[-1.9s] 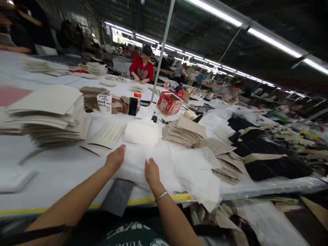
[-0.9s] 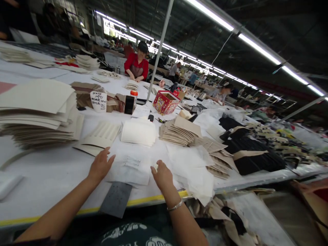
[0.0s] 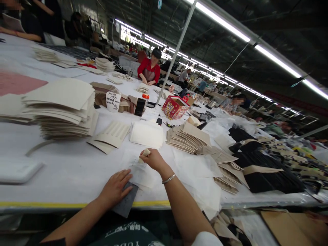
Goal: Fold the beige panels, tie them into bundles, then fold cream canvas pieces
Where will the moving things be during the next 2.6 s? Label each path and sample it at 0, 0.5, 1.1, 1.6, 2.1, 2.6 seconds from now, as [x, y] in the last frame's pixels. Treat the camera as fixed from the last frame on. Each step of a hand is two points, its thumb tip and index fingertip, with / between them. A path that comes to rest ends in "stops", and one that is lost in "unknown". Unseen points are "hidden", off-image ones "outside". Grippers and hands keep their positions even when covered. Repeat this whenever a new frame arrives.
right hand: [141, 157]/[140, 157] [141, 158]/[140, 159] [145, 161]/[144, 162] [137, 163]/[136, 164] [144, 164]/[144, 164] [138, 157]/[138, 157]

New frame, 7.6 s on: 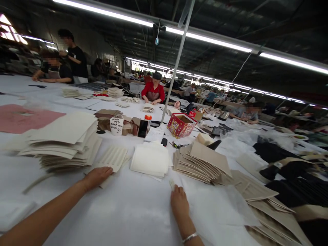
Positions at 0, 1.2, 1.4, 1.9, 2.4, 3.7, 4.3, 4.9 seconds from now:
flat cream folding stick: [172, 185] [178, 203] stops
cream ribbed panel: [109, 163] [117, 227] [116, 219] [115, 226] stops
beige panel with white backing: [150, 159] [150, 159] [150, 159] [150, 158] [152, 158] [150, 219] [157, 237] [146, 212]
translucent white release paper: hidden hidden hidden hidden hidden outside outside [185, 217]
left hand: [108, 172]/[112, 171] [129, 216]/[124, 199] [131, 232]/[135, 205] outside/[144, 239] [141, 178]/[142, 168] [137, 241]/[141, 234] [142, 240]/[146, 237] [129, 216]/[127, 208]
right hand: [176, 192]/[174, 187] outside outside [147, 169]/[145, 167] [160, 158]/[158, 159] [142, 241]/[139, 245] [147, 240]/[145, 245] [198, 210]/[193, 207]

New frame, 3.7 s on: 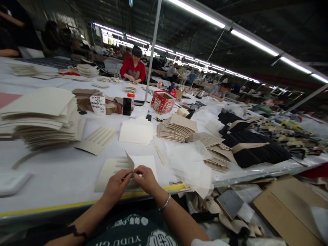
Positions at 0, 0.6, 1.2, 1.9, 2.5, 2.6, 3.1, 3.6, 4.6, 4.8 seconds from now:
beige panel with white backing: [140, 168] [147, 176] [138, 165] [137, 166] [136, 169] [135, 169] [134, 168] [135, 164] [134, 165] [138, 181]
translucent white release paper: [146, 166] [151, 170] [162, 153] [181, 153] stops
left hand: [131, 175]/[133, 173] [134, 174]/[137, 175] [122, 164]/[120, 162] [123, 167]/[123, 161] [119, 183]/[124, 181] [120, 182]/[122, 183] [124, 187]/[124, 185] [134, 174]/[131, 177] [122, 155]/[125, 151] [127, 177]/[131, 174]
right hand: [135, 175]/[133, 178] [138, 174]/[137, 176] [172, 153]/[170, 152] [132, 185]/[135, 168] [132, 175]/[131, 175] [133, 175]/[132, 175] [131, 174]/[132, 173] [137, 166]/[138, 165] [147, 166]/[147, 168] [146, 169]/[144, 172]

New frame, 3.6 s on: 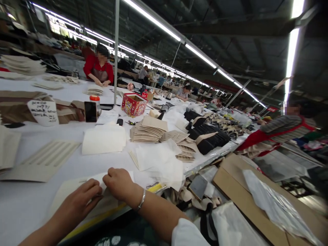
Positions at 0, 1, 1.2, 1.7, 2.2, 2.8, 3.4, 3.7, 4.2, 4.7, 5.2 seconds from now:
beige panel with white backing: [102, 182] [100, 185] [105, 203] [89, 192] [92, 195] stops
left hand: [101, 195]/[97, 201] [78, 178]/[85, 171] [88, 203]/[96, 197] [75, 193]/[76, 191] [78, 207]/[74, 203] [80, 203]/[75, 201] [79, 203]/[75, 200] [79, 204]/[75, 201] stops
right hand: [106, 183]/[107, 182] [116, 181]/[117, 183] [115, 186]/[113, 189] [108, 200]/[110, 199] [114, 201]/[117, 200] [115, 198]/[119, 198] [115, 197]/[119, 196] [116, 197]/[119, 196] [116, 199]/[119, 197] stops

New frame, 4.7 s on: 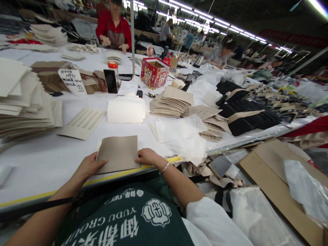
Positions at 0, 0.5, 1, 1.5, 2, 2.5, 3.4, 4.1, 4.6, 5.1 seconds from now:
left hand: [108, 160]/[106, 158] [108, 160]/[105, 158] [101, 165]/[101, 159] [99, 165]/[100, 159] [99, 166]/[99, 161] [100, 165]/[99, 160] [104, 177]/[117, 170] [126, 174]/[135, 169] [130, 173]/[137, 169] [138, 165]/[137, 167]

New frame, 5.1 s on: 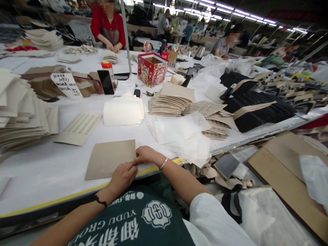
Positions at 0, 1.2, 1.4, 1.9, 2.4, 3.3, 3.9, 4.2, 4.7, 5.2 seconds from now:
left hand: [136, 171]/[135, 173] [135, 169]/[135, 167] [135, 170]/[135, 167] [135, 169]/[134, 167] [131, 170]/[133, 167] [109, 182]/[119, 172] [106, 174]/[110, 170] [114, 168]/[110, 167] [115, 171]/[113, 169] [117, 168]/[114, 161]
right hand: [137, 160]/[138, 159] [137, 151]/[140, 152] [137, 147]/[139, 149] [138, 143]/[139, 146] [141, 138]/[143, 135] [127, 177]/[121, 171] [126, 169]/[120, 168] [123, 169]/[124, 165] [124, 168]/[124, 166] [123, 168]/[124, 161]

